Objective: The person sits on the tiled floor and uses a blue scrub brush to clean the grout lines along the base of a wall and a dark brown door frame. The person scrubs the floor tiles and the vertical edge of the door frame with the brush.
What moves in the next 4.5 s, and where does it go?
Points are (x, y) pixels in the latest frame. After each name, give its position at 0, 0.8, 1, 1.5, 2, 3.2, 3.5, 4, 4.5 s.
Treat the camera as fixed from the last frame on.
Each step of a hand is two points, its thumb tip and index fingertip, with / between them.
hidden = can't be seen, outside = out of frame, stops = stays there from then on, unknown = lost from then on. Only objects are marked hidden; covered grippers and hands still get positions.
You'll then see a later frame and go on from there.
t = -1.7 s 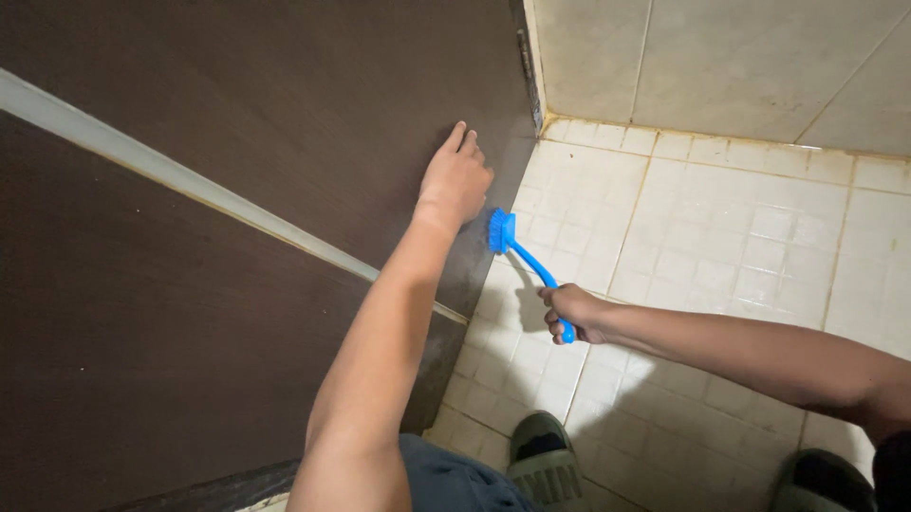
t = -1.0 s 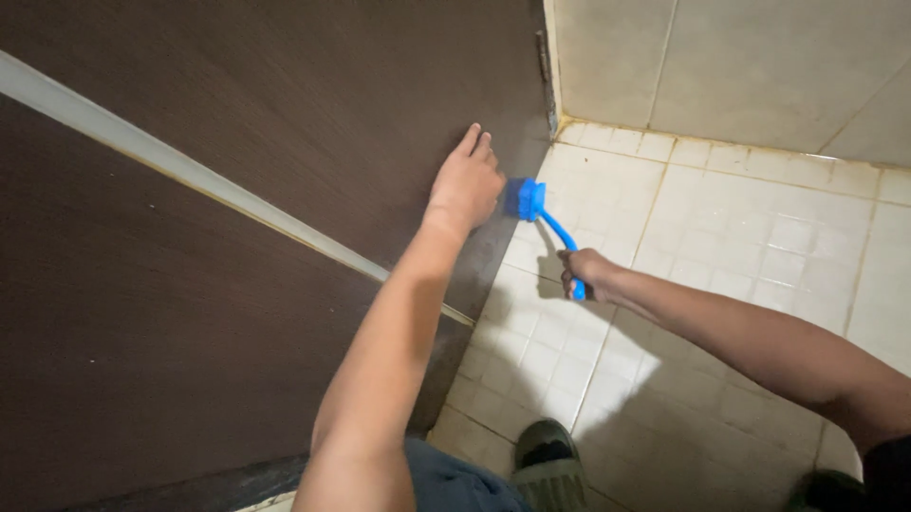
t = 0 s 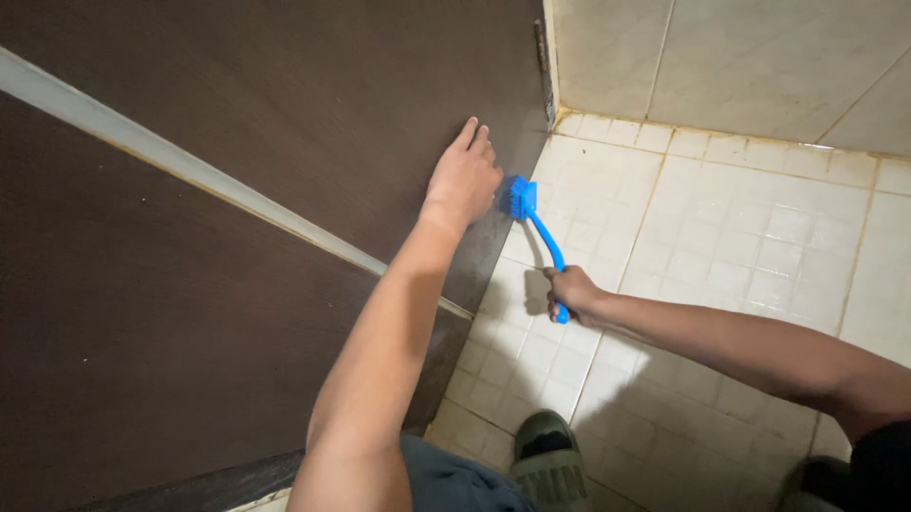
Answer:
blue long-handled scrub brush: (547, 238) (551, 213) (561, 189) (550, 212) (539, 262) (558, 204) (553, 219) (531, 278) (535, 255)
left hand: (488, 188)/(486, 172) (493, 187)/(490, 170) (490, 189)/(490, 170) (491, 187)/(490, 171) (490, 187)/(490, 168) (492, 189)/(490, 174) (493, 184)/(490, 172) (492, 168)/(495, 147) (489, 173)/(487, 156)
right hand: (546, 268)/(548, 285) (553, 253)/(548, 243) (560, 230)/(555, 217) (541, 243)/(543, 268) (540, 294)/(540, 308) (550, 235)/(548, 250) (546, 248)/(546, 262) (531, 320)/(536, 336) (531, 292)/(536, 308)

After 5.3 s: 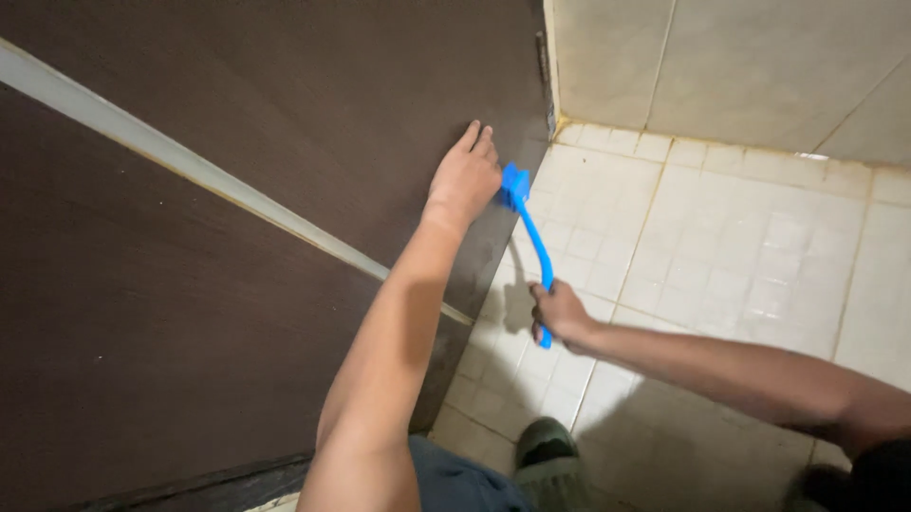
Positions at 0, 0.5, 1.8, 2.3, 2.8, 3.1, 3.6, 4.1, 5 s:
blue long-handled scrub brush: (538, 243) (534, 279) (549, 209) (543, 264) (535, 280) (540, 261) (549, 231) (538, 250) (534, 275)
left hand: (492, 179)/(491, 161) (494, 182)/(491, 169) (489, 188)/(488, 170) (489, 186)/(490, 165) (482, 174)/(485, 141) (484, 174)/(485, 144) (483, 173)/(483, 145) stops
right hand: (531, 284)/(536, 302) (533, 320)/(538, 336) (543, 249)/(547, 265) (539, 304)/(547, 319) (532, 322)/(537, 337) (536, 301)/(541, 316) (541, 260)/(542, 276) (532, 289)/(538, 303) (527, 310)/(532, 325)

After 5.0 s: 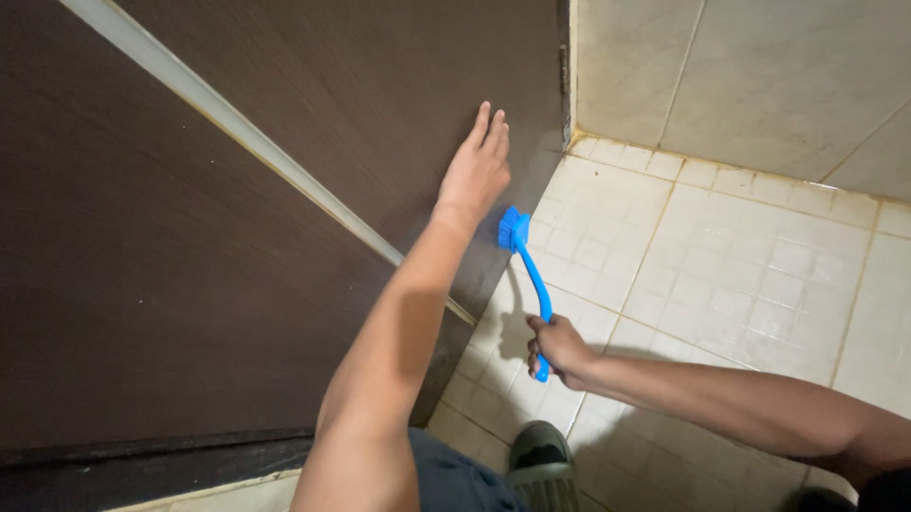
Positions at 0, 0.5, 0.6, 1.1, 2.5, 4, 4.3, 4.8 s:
blue long-handled scrub brush: (538, 282) (545, 255) (547, 251) (537, 283) (538, 288) (540, 289) (544, 267) (530, 295)
right hand: (529, 316)/(532, 331) (537, 288)/(539, 299) (537, 285)/(538, 297) (531, 320)/(535, 335) (535, 319)/(531, 329) (536, 316)/(530, 320) (539, 299)/(538, 303) (525, 326)/(531, 340)

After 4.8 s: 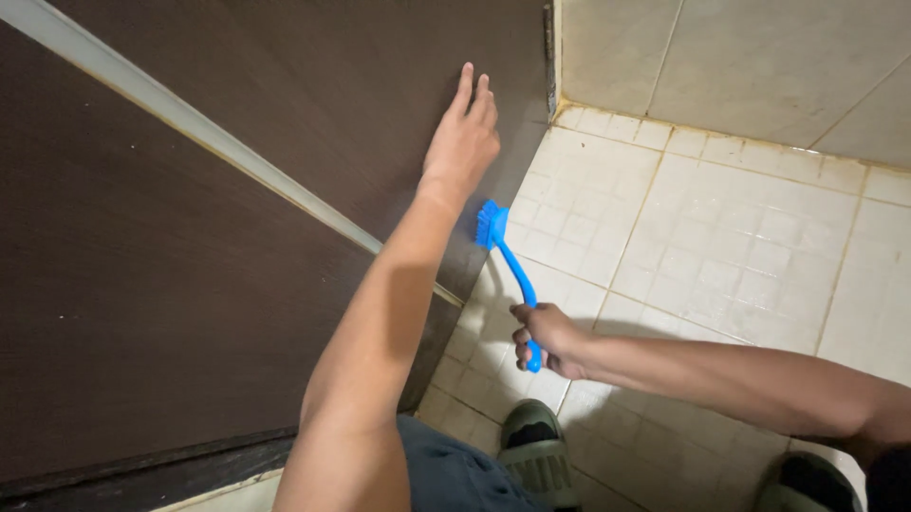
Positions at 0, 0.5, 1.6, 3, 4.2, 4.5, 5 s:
blue long-handled scrub brush: (518, 272) (518, 260) (530, 241) (524, 265) (518, 270) stops
right hand: (514, 304)/(520, 318) (514, 296)/(515, 307) (527, 276)/(517, 272) (520, 298)/(520, 309) (520, 305)/(515, 312) (518, 306)/(519, 314) (518, 306)/(522, 316)

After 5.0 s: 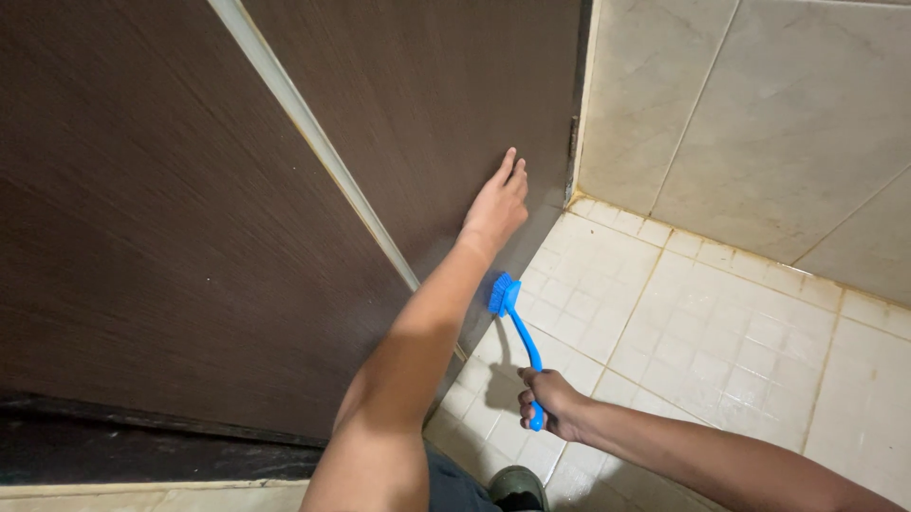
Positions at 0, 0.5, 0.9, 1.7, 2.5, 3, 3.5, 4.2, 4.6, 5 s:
blue long-handled scrub brush: (525, 337) (524, 336) (524, 336) (524, 339) (526, 338) (540, 298) (536, 313) (545, 295) (548, 290) (544, 306)
left hand: (508, 217)/(512, 197) (507, 218)/(511, 197) (507, 217)/(514, 195) (507, 218)/(511, 197) (509, 218)/(512, 198) (502, 218)/(507, 195) (507, 196)/(527, 151) (505, 213)/(522, 171) stops
right hand: (521, 371)/(525, 382) (523, 374)/(514, 376) (522, 372)/(518, 379) (521, 375)/(519, 382) (524, 372)/(523, 371) (536, 327)/(544, 336) (531, 347)/(536, 357) (541, 324)/(548, 333) (544, 323)/(548, 331) (541, 338)/(548, 349)

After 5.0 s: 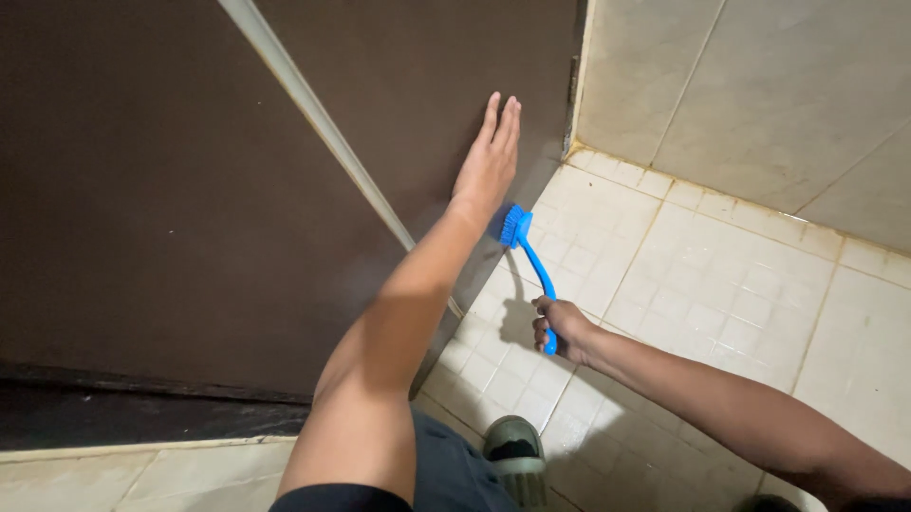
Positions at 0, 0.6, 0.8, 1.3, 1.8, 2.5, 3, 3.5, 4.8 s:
blue long-handled scrub brush: (538, 267) (708, 246) (773, 247) outside outside outside outside outside (841, 267)
left hand: (499, 174)/(517, 126) (574, 209)/(565, 163) (597, 248)/(584, 199) (771, 301)/(788, 233) (781, 299)/(814, 240) (784, 301)/(807, 243) (751, 298)/(781, 257) (731, 288)/(754, 261) (725, 272)/(746, 244)
right hand: (535, 301)/(542, 311) (717, 277)/(733, 295) (799, 275)/(806, 305) outside outside outside outside outside (829, 279)/(816, 317)

